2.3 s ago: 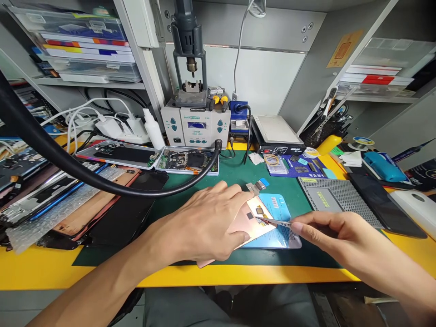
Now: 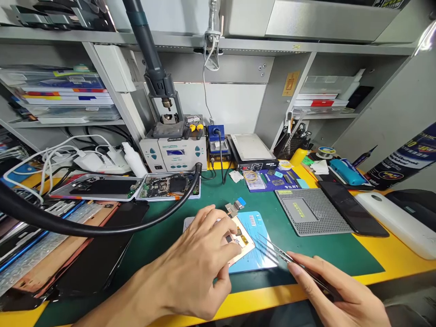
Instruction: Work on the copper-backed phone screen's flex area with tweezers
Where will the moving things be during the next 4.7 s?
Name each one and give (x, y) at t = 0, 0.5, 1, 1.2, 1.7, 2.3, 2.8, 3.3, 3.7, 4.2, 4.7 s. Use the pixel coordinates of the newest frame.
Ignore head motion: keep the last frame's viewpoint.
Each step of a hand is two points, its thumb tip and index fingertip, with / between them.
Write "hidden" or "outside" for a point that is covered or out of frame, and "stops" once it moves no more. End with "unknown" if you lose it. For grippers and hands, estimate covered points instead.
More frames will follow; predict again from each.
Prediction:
metal tweezers: (292, 263) (272, 253) (266, 251) (266, 251) (263, 251) (262, 244) (264, 242) (262, 244) (261, 243) stops
left hand: (222, 266)/(239, 258) (223, 269)/(240, 260) (222, 271)/(237, 263) (222, 271)/(237, 262) (220, 268)/(235, 261) (220, 267)/(235, 261) (223, 272)/(236, 263) (226, 274)/(241, 257) (226, 275)/(242, 256) (226, 275)/(243, 249) (226, 276)/(244, 248)
right hand: (293, 268)/(288, 261) (277, 260)/(267, 252) (280, 260)/(267, 252) (282, 261)/(267, 251) (277, 263)/(261, 253) (276, 247)/(259, 246) (262, 237)/(263, 252) (268, 248)/(257, 252) (266, 247)/(253, 246) (266, 246)/(254, 250) (266, 244)/(253, 245)

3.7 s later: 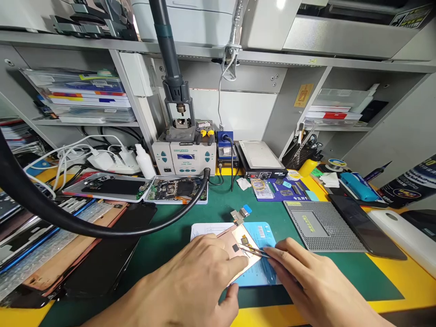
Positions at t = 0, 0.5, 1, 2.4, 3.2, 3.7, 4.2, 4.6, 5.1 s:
left hand: (235, 289)/(251, 269) (234, 289)/(252, 262) (234, 290)/(253, 261) (236, 291)/(251, 263) (234, 295)/(252, 260) (232, 294)/(248, 253) (222, 292)/(247, 253) stops
right hand: (277, 262)/(262, 259) (277, 260)/(264, 263) (277, 259)/(263, 258) (275, 259)/(265, 261) (273, 262)/(267, 274) (273, 262)/(264, 270) (272, 261)/(264, 271) (273, 258)/(267, 274) (273, 255)/(270, 268)

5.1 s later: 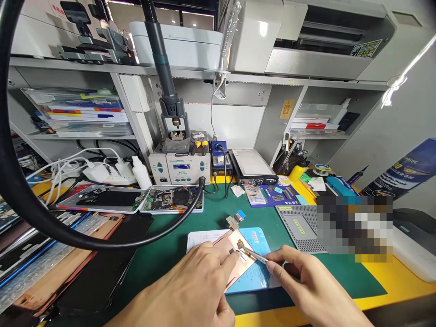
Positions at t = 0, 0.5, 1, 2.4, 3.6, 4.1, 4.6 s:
copper-backed phone screen: (221, 267) (221, 267) (222, 268) (221, 267) (222, 269) (222, 272) (244, 296)
metal tweezers: (267, 263) (267, 263) (263, 266) (265, 265) (278, 258) (298, 254) (303, 261)
left hand: (220, 301)/(243, 258) (219, 295)/(239, 266) (225, 300)/(244, 268) (222, 299)/(241, 267) (219, 298)/(242, 277) (210, 300)/(224, 286) (235, 326)/(247, 298)
right hand: (265, 258)/(264, 272) (276, 266)/(265, 272) (289, 287)/(258, 268) (263, 261)/(259, 275) (278, 254)/(275, 270) (308, 259)/(286, 258) (315, 268)/(291, 264)

